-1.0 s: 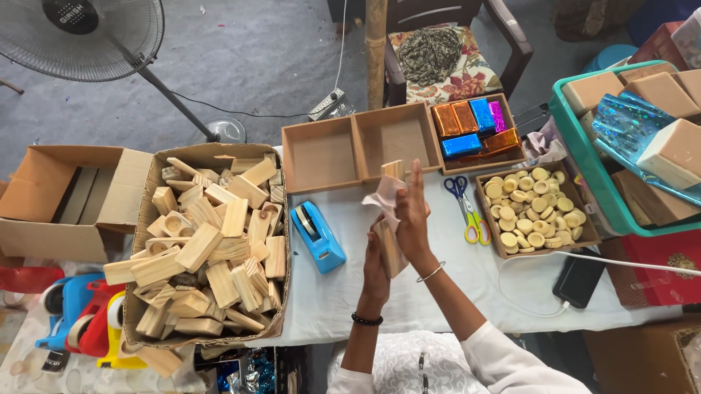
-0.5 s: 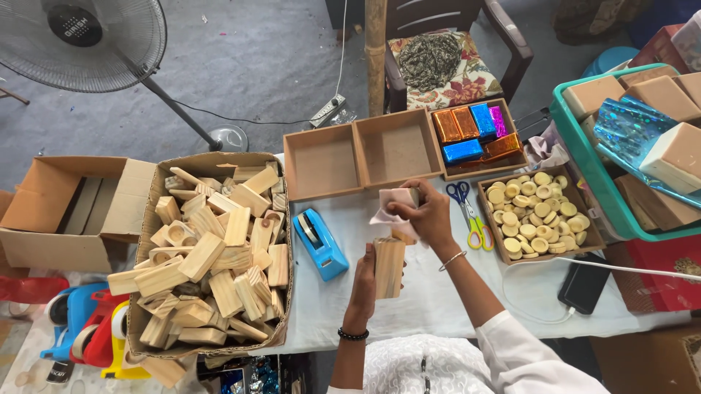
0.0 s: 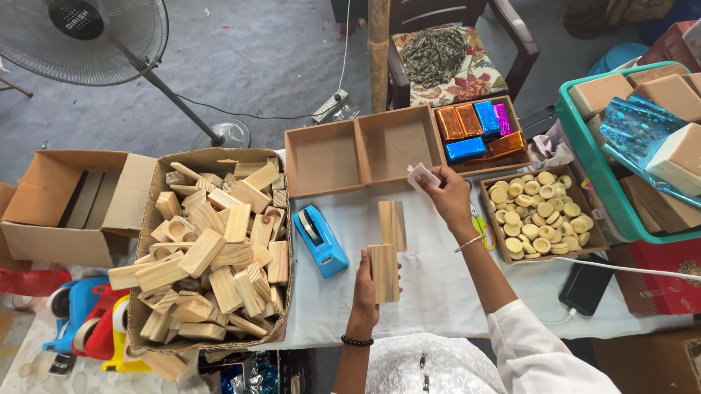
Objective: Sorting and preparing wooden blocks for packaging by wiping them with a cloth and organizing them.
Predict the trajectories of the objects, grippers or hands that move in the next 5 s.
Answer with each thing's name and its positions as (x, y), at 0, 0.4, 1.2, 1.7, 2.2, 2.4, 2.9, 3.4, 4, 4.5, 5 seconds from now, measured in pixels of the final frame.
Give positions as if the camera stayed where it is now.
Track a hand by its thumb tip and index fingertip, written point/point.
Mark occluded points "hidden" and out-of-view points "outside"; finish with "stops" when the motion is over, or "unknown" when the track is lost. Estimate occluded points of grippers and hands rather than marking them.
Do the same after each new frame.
wooden block with swivel lid: (386, 258) (387, 261) (388, 259) (412, 253) (422, 254) (420, 252) (403, 263) (397, 251) (397, 258) (385, 259) (370, 248)
small pale pink cloth: (422, 178) (388, 211) (415, 200) (398, 233) (437, 222) (458, 206) (394, 238) (429, 214) (400, 230) (424, 224) (371, 286)
left hand: (362, 251)/(389, 255) (364, 251)/(393, 251) (365, 255)/(392, 256) (410, 280)/(406, 251) (407, 278)/(416, 245) (400, 278)/(408, 243) (388, 276)/(392, 251) (379, 272)/(379, 246) (379, 273)/(385, 248) (397, 269)/(393, 260) (354, 256)/(379, 245)
right hand: (417, 179)/(427, 178) (387, 211)/(383, 211) (419, 186)/(411, 188) (392, 235)/(433, 192) (444, 209)/(445, 221) (463, 192)/(453, 195) (395, 237)/(403, 241) (433, 213)/(426, 200) (407, 227)/(410, 232) (429, 214)/(426, 212) (401, 297)/(372, 288)

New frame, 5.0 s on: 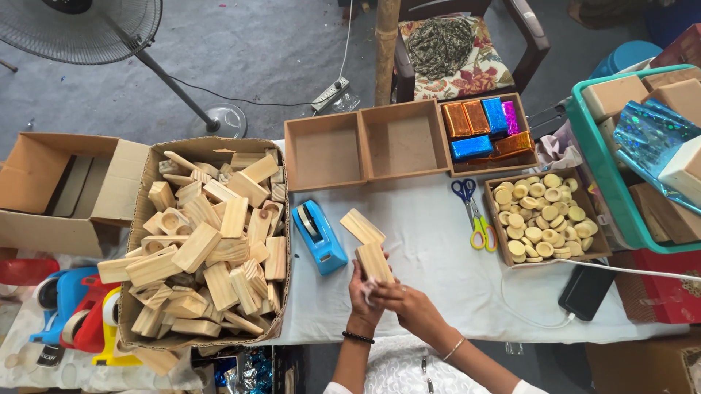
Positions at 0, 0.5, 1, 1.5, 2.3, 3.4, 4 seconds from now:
wooden block with swivel lid: (370, 252) (381, 260) (369, 254) (389, 251) (392, 245) (391, 254) (351, 277)
small pale pink cloth: (370, 291) (380, 231) (403, 276) (405, 271) (409, 262) (407, 267) (449, 277)
left hand: (354, 260)/(380, 248) (363, 261)/(386, 254) (374, 266)/(370, 246) (407, 277)/(381, 241) (418, 279)/(374, 248) (398, 264)/(384, 250) (352, 278)/(348, 274)
right hand: (401, 304)/(371, 294) (396, 250)/(383, 234) (404, 286)/(402, 283) (395, 271)/(400, 256) (416, 276)/(413, 259) (405, 264)/(404, 266) (453, 286)/(460, 274)

